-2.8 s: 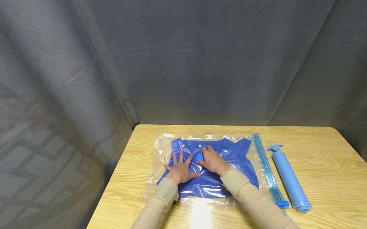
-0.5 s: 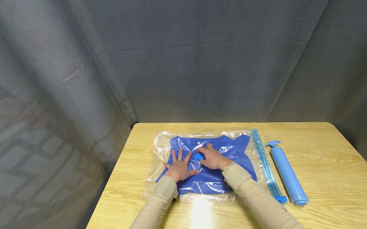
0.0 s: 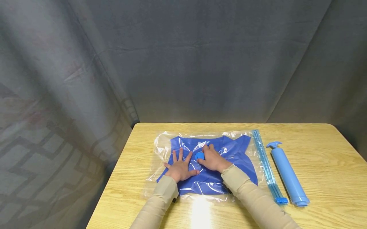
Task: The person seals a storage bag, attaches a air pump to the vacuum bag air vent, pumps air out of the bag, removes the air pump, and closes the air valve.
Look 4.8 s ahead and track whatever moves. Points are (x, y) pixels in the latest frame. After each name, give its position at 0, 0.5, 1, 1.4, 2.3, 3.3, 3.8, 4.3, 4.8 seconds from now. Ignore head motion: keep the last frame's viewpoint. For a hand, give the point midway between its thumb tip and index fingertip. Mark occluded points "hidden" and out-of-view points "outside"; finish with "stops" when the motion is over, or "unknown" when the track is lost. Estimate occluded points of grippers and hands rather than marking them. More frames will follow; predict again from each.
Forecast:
round blue valve cap: (200, 155) (200, 155) (200, 155) (200, 156) (200, 155) (198, 155) (199, 156) (200, 155) (209, 146)
right hand: (202, 158) (202, 158) (202, 159) (202, 158) (201, 157) (200, 157) (200, 160) (201, 156) (209, 147)

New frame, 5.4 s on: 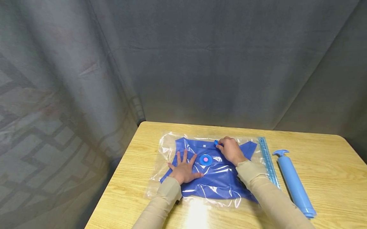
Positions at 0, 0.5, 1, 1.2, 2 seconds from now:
round blue valve cap: (217, 144) (214, 142) (212, 139) (215, 136) (217, 133)
right hand: (220, 148) (213, 148) (212, 147) (214, 143) (214, 141)

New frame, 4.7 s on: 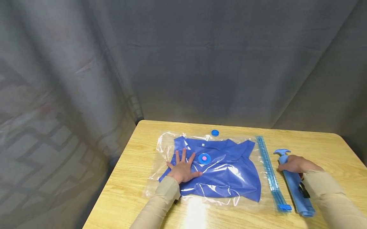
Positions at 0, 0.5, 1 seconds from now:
light blue hand air pump: hidden (291, 174) (281, 160)

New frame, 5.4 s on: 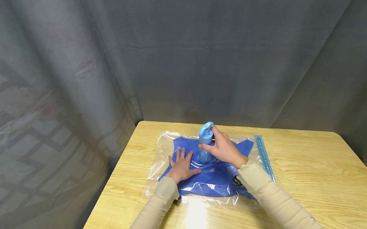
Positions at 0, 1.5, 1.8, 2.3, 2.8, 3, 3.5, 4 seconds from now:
left hand: (199, 162) (209, 153) (208, 153) (210, 152) (211, 148) (210, 147) (210, 150) (211, 152)

